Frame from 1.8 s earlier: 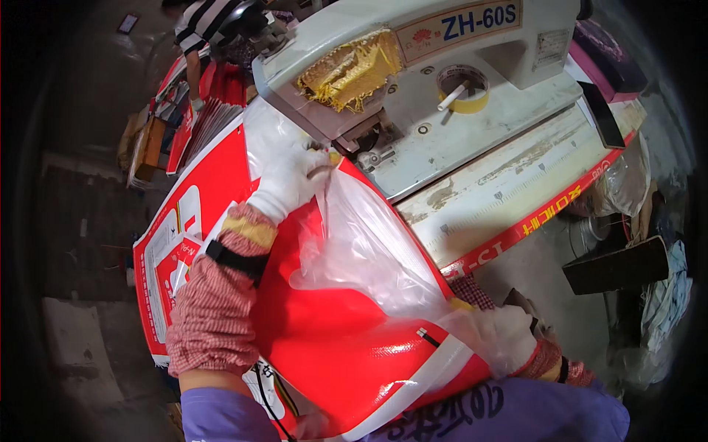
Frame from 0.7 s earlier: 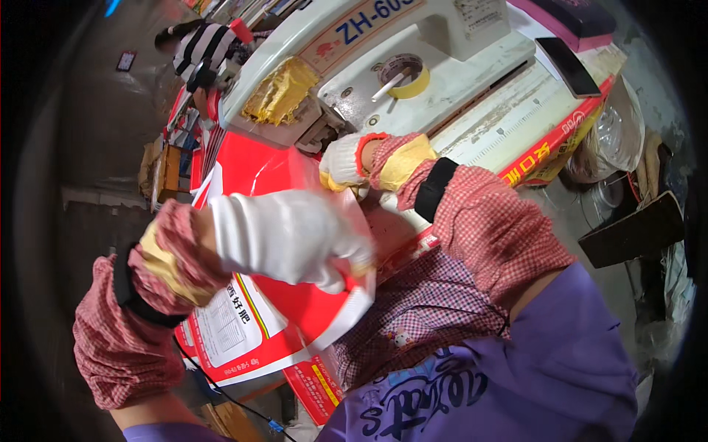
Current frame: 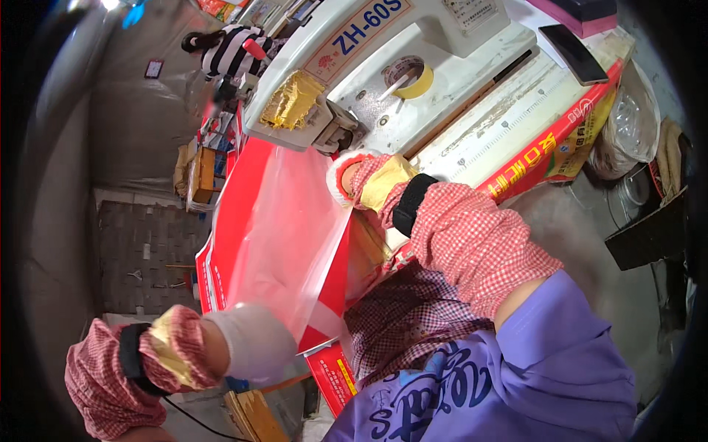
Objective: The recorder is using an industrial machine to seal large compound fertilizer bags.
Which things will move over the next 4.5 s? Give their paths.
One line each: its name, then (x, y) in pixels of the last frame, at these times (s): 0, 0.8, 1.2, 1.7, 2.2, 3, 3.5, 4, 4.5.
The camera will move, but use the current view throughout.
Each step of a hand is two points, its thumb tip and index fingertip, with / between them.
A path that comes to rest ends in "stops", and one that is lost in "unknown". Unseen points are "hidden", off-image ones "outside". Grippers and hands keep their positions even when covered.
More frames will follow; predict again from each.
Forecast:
red and white LUXI fertilizer bag: (271, 238) (261, 255) (271, 237) (267, 244) (287, 250) (223, 195) (204, 245) (234, 335) (255, 386)
left hand: (278, 371)/(259, 356) (294, 383)/(298, 378) (385, 349)/(384, 348) (348, 382)/(343, 371) (298, 219)/(301, 203) (316, 183)/(314, 181) (156, 306)/(143, 293) (281, 388)/(285, 376) (303, 424)/(308, 422)
right hand: (355, 198)/(357, 192) (342, 209)/(347, 200) (345, 189)/(350, 185) (339, 206)/(343, 203) (348, 211)/(354, 202) (323, 192)/(325, 181) (285, 240)/(288, 235) (308, 398)/(302, 389) (288, 281)/(290, 283)

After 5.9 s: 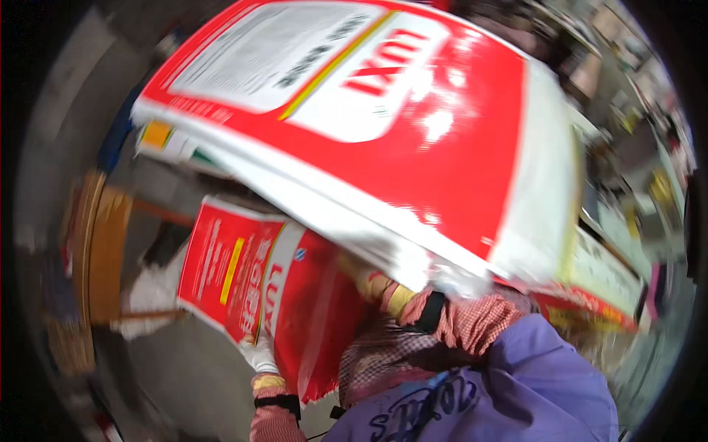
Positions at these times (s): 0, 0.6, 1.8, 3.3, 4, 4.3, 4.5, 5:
red and white LUXI fertilizer bag: (271, 287) (343, 335) stops
red and white LUXI fertilizer bag: (354, 94) (374, 83) (353, 60) (333, 47) (397, 122) (412, 149) (401, 147) (428, 224)
left hand: (259, 339)/(252, 338) (506, 201)/(502, 181) (524, 103)/(515, 105) (559, 71)/(556, 65) unknown
right hand: (339, 267)/(347, 267) (478, 315)/(470, 304) (516, 178)/(515, 163) (457, 197)/(446, 177) (590, 246)/(607, 224) (594, 258)/(598, 232) (570, 248)/(562, 236) (573, 323)/(570, 308)

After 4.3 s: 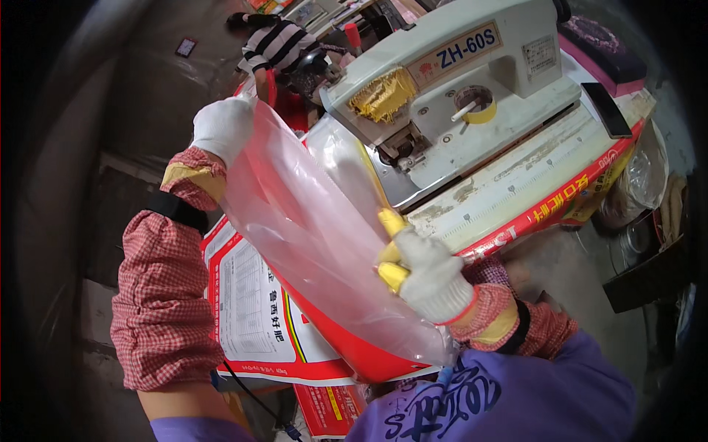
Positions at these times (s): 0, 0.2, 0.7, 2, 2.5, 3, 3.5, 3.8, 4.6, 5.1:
red and white LUXI fertilizer bag: (310, 276) (308, 277) (368, 282) (354, 253) (334, 207) (330, 214) (322, 216) (321, 219) (330, 213) (331, 208)
left hand: (243, 108)/(241, 107) (243, 98)/(235, 103) (361, 140)/(357, 135) (364, 168)/(362, 167) (355, 306)/(350, 285) (401, 338)/(394, 326) (344, 345)/(345, 335) (420, 331)/(413, 324) (348, 336)/(330, 308) (419, 344)/(377, 310)
right hand: (385, 258)/(384, 227) (384, 259)/(385, 251) (455, 298)/(449, 286) (388, 183)/(390, 181) (400, 196)/(401, 191) (428, 229)/(424, 217) (391, 213)/(396, 205) (383, 206)/(387, 200) (389, 214)/(392, 206) (391, 214)/(395, 210)

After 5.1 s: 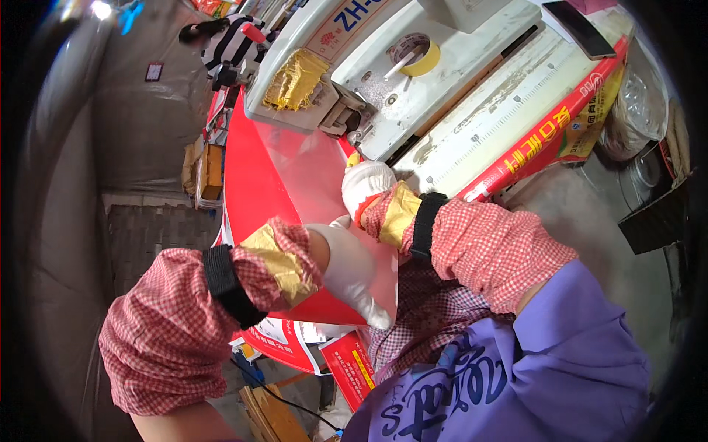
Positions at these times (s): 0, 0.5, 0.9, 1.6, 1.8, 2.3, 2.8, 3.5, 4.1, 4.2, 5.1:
red and white LUXI fertilizer bag: (282, 204) (280, 235) (273, 218) (259, 201) (247, 185) (216, 206) (243, 293) (285, 390) (371, 367) (367, 366) (337, 374)
left hand: (378, 330)/(340, 297) (335, 367)/(333, 357) (388, 303)/(397, 283) (366, 245)/(367, 240) (340, 178)/(337, 174) (193, 297)/(187, 291) (290, 358)/(304, 343) outside/(334, 439) (429, 410)/(437, 405) (426, 409)/(434, 406) (316, 292)/(302, 285)
right hand: (355, 191)/(360, 185) (357, 203)/(363, 196) (353, 193)/(356, 182) (365, 177)/(370, 171) (347, 164)/(340, 162) (301, 202)/(288, 187) (324, 362)/(332, 354) (319, 311)/(317, 303) (385, 299)/(387, 294) (382, 305)/(381, 300) (360, 352)/(363, 347)

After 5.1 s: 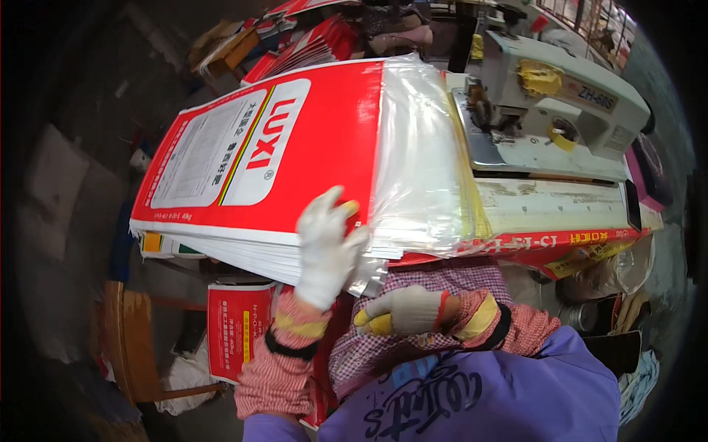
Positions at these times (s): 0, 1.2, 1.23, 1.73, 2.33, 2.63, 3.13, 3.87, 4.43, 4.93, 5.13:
red and white LUXI fertilizer bag: (271, 144) (258, 140) (259, 139) (255, 194) (263, 227) (256, 230) (303, 164) (315, 198) (341, 243) (358, 257) (358, 255)
left hand: (356, 229)/(344, 211) (310, 131)/(310, 139) (308, 131)/(306, 138) (316, 355)/(323, 355) (388, 130)/(392, 127) (377, 79)/(381, 71) outside outside (428, 103)/(429, 96) (461, 116)/(465, 115) (452, 127)/(450, 125)
right hand: (372, 327)/(365, 322) (366, 181)/(369, 174) (350, 212)/(352, 204) (375, 154)/(372, 147) (325, 148)/(323, 136) (318, 197)/(317, 190) (393, 288)/(393, 277) (474, 207)/(465, 201) (506, 269)/(496, 260) (518, 287)/(517, 287) (513, 292)/(515, 297)

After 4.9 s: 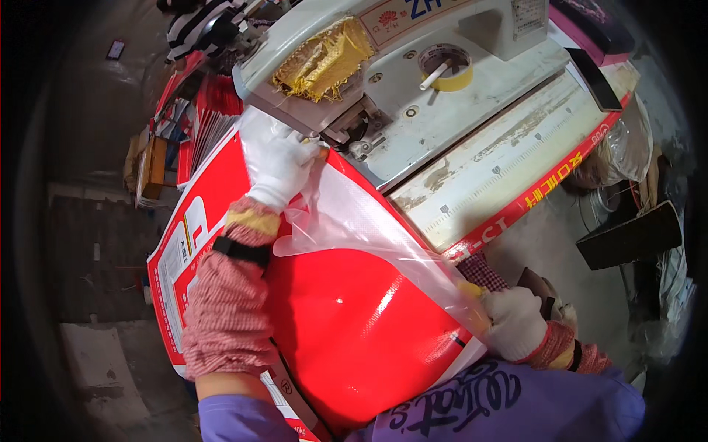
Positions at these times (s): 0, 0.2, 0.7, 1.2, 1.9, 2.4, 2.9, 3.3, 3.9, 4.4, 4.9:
red and white LUXI fertilizer bag: (337, 309) (338, 302) (294, 243) (289, 252) (276, 244) (261, 222) (272, 226) (252, 248) (241, 213) (211, 163) (175, 236)
left hand: (312, 153)/(317, 146) (319, 164)/(318, 160) (253, 100)/(247, 102) (370, 336)/(376, 296) (361, 420)/(356, 413) (284, 328)/(270, 323) (274, 324)/(247, 304) (416, 378)/(406, 365) (389, 371)/(393, 363) (317, 182)/(319, 180) (118, 374)/(101, 368)
right hand: (469, 313)/(474, 304) (466, 320)/(477, 313) (353, 174)/(356, 175) (351, 181)/(349, 175) (386, 233)/(380, 210) (361, 201)/(370, 194) (315, 217)/(321, 203) (324, 216)/(328, 202) (352, 204)/(344, 198) (328, 208)/(326, 166) (251, 314)/(252, 298)

